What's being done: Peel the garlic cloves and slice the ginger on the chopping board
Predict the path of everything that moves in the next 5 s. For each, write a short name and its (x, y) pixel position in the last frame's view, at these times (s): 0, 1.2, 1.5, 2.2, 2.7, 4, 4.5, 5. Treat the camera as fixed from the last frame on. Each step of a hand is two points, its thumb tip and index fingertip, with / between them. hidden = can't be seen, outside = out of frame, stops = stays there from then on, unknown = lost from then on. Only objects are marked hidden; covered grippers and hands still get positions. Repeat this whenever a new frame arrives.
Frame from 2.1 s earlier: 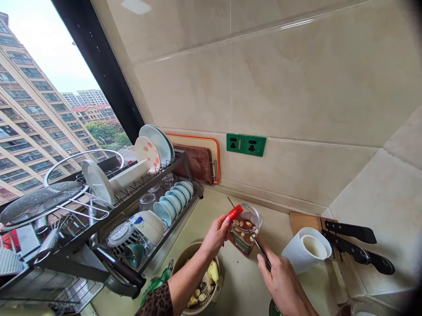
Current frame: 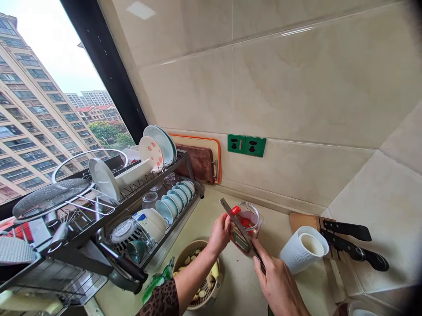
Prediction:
steel cleaver: (236, 221) (247, 219) (242, 227) (246, 216) (244, 225) hidden outside outside
left hand: (234, 213)/(235, 224) (236, 213)/(237, 221) (237, 215)/(239, 223) (234, 212)/(233, 222) (236, 216)/(238, 221) (187, 285)/(190, 282) (189, 268)/(191, 261) (172, 270)/(171, 256)

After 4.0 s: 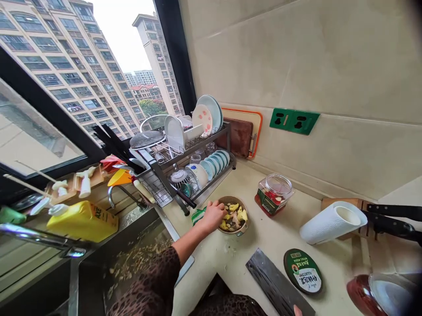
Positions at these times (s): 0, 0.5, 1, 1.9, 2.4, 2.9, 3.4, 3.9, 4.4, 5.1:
steel cleaver: hidden (270, 255) (257, 236) (233, 205) stops
peeled ginger piece: hidden hidden (211, 196) (200, 217) (198, 220) (199, 219) (200, 219) (202, 220) stops
left hand: (223, 218)/(225, 218) (224, 210)/(226, 206) (215, 203)/(214, 197) (204, 219)/(202, 216) (201, 222)/(199, 219) (203, 222)/(201, 218) (204, 221)/(202, 219) (207, 222)/(205, 219) stops

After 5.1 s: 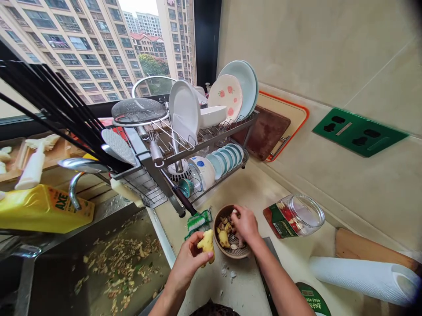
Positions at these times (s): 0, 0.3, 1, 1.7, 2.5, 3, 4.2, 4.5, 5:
peeled ginger piece: (207, 242) (208, 245) (204, 245) (209, 249) (219, 264) (218, 260) (213, 257) stops
handful of peeled garlic cloves: hidden hidden hidden hidden hidden (235, 221) (245, 229) (249, 231) (251, 231)
left hand: (214, 251)/(209, 239) (215, 253)/(209, 241) (211, 254)/(205, 241) (215, 262)/(211, 246) (219, 277)/(228, 259) (221, 258)/(226, 251) (217, 256)/(222, 249) stops
right hand: (236, 212)/(234, 209) (244, 216)/(239, 217) (236, 218)/(232, 217) (221, 225)/(222, 226) (229, 223)/(228, 224) (234, 225)/(233, 231) unknown

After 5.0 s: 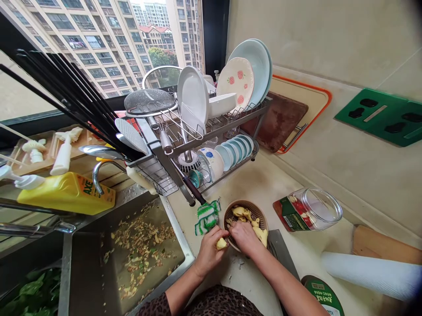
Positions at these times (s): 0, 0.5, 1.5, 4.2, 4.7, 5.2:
handful of peeled garlic cloves: (261, 223) (264, 223) (339, 209) hidden hidden hidden
right hand: (233, 230)/(231, 236) (266, 211)/(260, 211) (343, 201)/(335, 194) (313, 132)/(321, 120) (286, 109)/(294, 104) (296, 111)/(303, 110)

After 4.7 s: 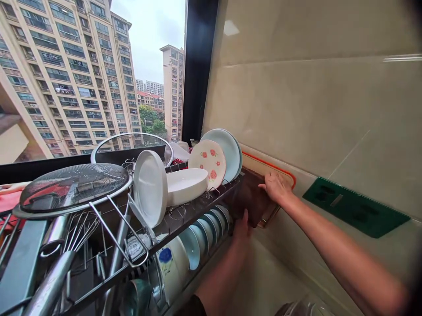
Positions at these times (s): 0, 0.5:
right hand: (260, 185)/(266, 181) (271, 190)/(276, 188)

